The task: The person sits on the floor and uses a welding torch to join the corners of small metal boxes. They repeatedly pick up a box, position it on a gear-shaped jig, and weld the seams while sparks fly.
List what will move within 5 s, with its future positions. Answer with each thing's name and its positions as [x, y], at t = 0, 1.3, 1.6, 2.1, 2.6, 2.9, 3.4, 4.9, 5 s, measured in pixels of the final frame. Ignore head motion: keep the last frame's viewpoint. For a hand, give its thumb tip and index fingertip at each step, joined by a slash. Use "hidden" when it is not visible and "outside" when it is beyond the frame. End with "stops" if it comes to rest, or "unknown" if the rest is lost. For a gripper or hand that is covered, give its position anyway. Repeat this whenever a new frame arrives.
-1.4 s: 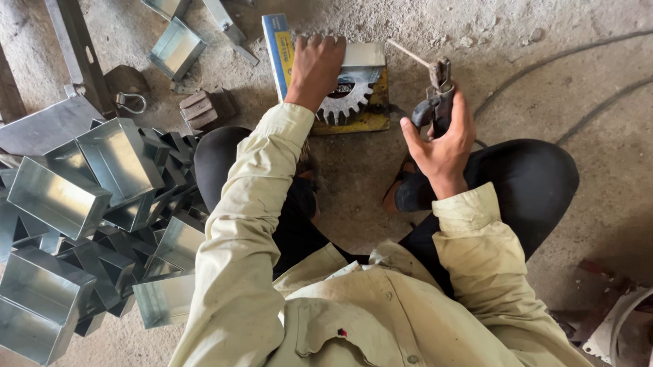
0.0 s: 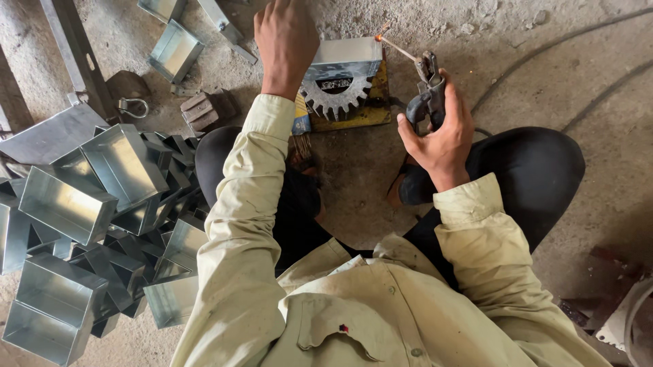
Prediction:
welding electrode holder with rod: [432, 94] [455, 84] [445, 88] [427, 97] [419, 98] [421, 95] [426, 93] [436, 89] [435, 90]
small open sheet-metal box: [343, 59] [343, 59] [343, 50] [323, 35] [328, 38] [327, 30] hidden [339, 62] [339, 62]
left hand: [302, 8]/outside [306, 17]/outside [336, 58]/[337, 42] [320, 29]/[322, 32] [320, 33]/[325, 34] [321, 34]/[325, 33] [323, 31]/[329, 32] [321, 18]/outside [306, 8]/outside
right hand: [403, 115]/[444, 69] [416, 102]/[455, 78] [409, 109]/[452, 75] [397, 118]/[437, 76] [392, 119]/[430, 77] [393, 117]/[430, 78] [396, 114]/[432, 76] [403, 110]/[447, 74] [403, 113]/[446, 73]

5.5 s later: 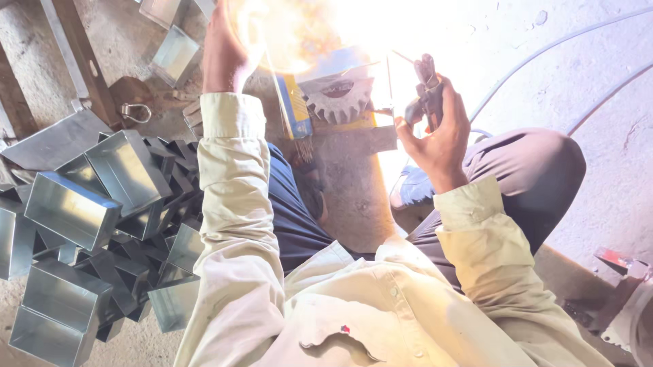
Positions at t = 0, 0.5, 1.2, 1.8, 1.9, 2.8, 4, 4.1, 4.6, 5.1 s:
welding electrode holder with rod: [430, 92] [426, 93] [448, 88] [415, 98] [414, 99] [423, 96] [421, 97] [424, 91] [475, 87] [428, 146]
small open sheet-metal box: [335, 69] [335, 69] [319, 20] [322, 35] [323, 34] [321, 37] hidden hidden [206, 17] [206, 17]
small open sheet-metal box: [71, 210] [71, 210] [71, 210] [71, 210] [71, 210] [71, 210] [71, 210] [71, 210] [74, 200] [215, 103]
left hand: [256, 27]/outside [254, 17]/[249, 6] [332, 23]/[307, 5] [317, 37]/[318, 37] [317, 36]/[318, 36] [315, 38]/[318, 40] [76, 105]/[27, 122] [86, 125]/[31, 141] [100, 170]/[82, 174] [212, 127]/[199, 95]
right hand: [401, 119]/[437, 77] [397, 114]/[435, 78] [410, 105]/[445, 81] [389, 122]/[423, 78] [389, 123]/[421, 79] [392, 116]/[430, 80] [388, 116]/[420, 84] [390, 111]/[418, 83] [509, 63]/[483, 57] [422, 140]/[423, 137]

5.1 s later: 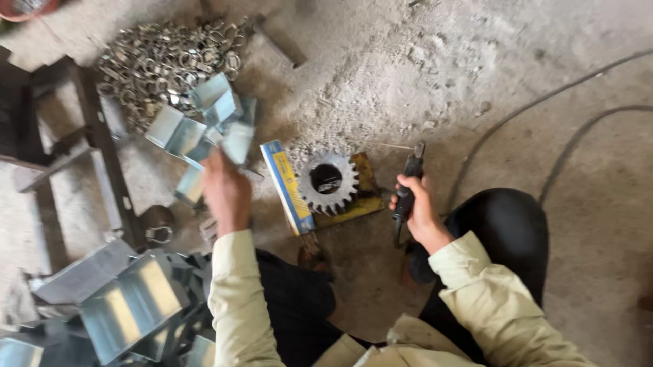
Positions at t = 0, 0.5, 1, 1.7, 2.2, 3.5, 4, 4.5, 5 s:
welding electrode holder with rod: [410, 183] [438, 134] [424, 128] [416, 128] [416, 127] [427, 125] [420, 129] stops
small open sheet-metal box: [235, 143] [349, 115] [346, 110] [340, 114] [340, 114] [334, 94] [335, 99] [335, 100] [341, 98]
left hand: [227, 169]/[219, 144] [334, 123]/[350, 101] [340, 123]/[335, 83] [317, 93]/[314, 71] [316, 92]/[315, 76] [339, 91]/[328, 91] [331, 98]/[335, 104] [333, 99]/[336, 104] [336, 100]/[340, 105]
right hand: [404, 178]/[406, 177] [407, 153]/[451, 121] [400, 148]/[438, 117] [398, 151]/[425, 117] [397, 149]/[424, 116] [405, 148]/[441, 116] [401, 150]/[430, 118] [398, 150]/[426, 116] [402, 149]/[426, 115]

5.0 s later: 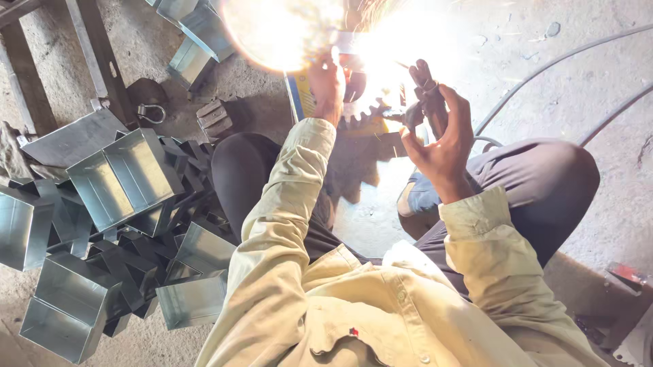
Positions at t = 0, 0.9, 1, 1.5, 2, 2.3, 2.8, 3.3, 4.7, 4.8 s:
welding electrode holder with rod: [430, 100] [443, 98] [440, 98] [447, 89] [439, 96] [432, 97] [434, 97] [431, 95] [438, 91] [449, 87]
small open sheet-metal box: [342, 47] [313, 66] [310, 68] [309, 55] [342, 67] [343, 69] [336, 72] stops
left hand: [335, 50]/[340, 55] [349, 72]/[343, 58] [340, 88]/[332, 65] [329, 84]/[328, 81] [354, 53]/[353, 48] [349, 53]/[353, 38] [266, 32]/[265, 20] [268, 28]/[265, 16] [275, 21]/[264, 8] [279, 21]/[277, 15]
right hand: [408, 126]/[443, 87] [411, 122]/[459, 86] [412, 123]/[458, 88] [413, 118]/[465, 81] [409, 123]/[456, 85] [404, 123]/[446, 85] [408, 123]/[449, 85] [407, 122]/[446, 84] [408, 120]/[443, 81] [416, 112]/[467, 76]

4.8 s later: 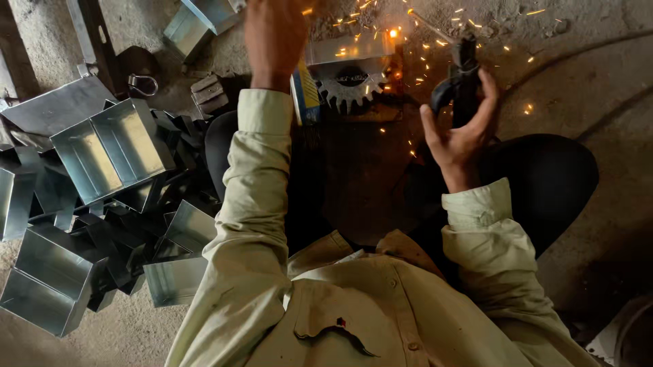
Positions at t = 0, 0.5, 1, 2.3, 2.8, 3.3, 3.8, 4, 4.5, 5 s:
welding electrode holder with rod: [462, 82] [459, 86] [441, 93] [438, 97] [441, 96] [459, 94] [460, 100] [455, 93] [455, 88] [458, 88]
small open sheet-metal box: [348, 55] [357, 26] [343, 36] hidden hidden [336, 42] [170, 18] hidden hidden hidden
left hand: outside [358, 42]/[346, 21] [339, 30]/[340, 36] [337, 35]/[345, 36] [340, 40]/[353, 44] [329, 29]/[336, 40] outside [364, 171]/[338, 153] [415, 232]/[383, 211] [395, 187]/[402, 141]
right hand: [426, 105]/[482, 71] [424, 110]/[477, 75] [412, 120]/[457, 82] [414, 126]/[450, 85] [415, 123]/[452, 85] [424, 118]/[474, 82] stops

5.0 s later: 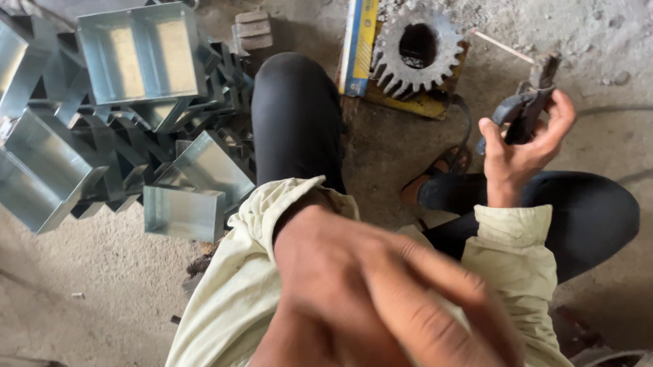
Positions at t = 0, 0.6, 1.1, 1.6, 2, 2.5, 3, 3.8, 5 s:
welding electrode holder with rod: [533, 100] [512, 105] [529, 101] [538, 99] [528, 96] [524, 95] [530, 95] [523, 95] [531, 97]
small open sheet-metal box: [184, 213] [178, 223] [158, 115] [432, 36] [439, 38] [432, 36] [432, 36] [432, 38] outside
left hand: [462, 174]/[494, 127] [165, 166]/[150, 186] [148, 135]/[152, 130] [427, 57]/[417, 19] [419, 61]/[434, 9] [425, 11]/outside outside [397, 23]/[419, 15] [438, 17]/outside
right hand: [486, 123]/[550, 100] [477, 130]/[528, 98] [485, 119]/[547, 95] [492, 111]/[562, 89] [486, 111]/[551, 86] [483, 113]/[546, 85] [487, 112]/[554, 88] [484, 114]/[545, 86] [487, 111]/[556, 89]

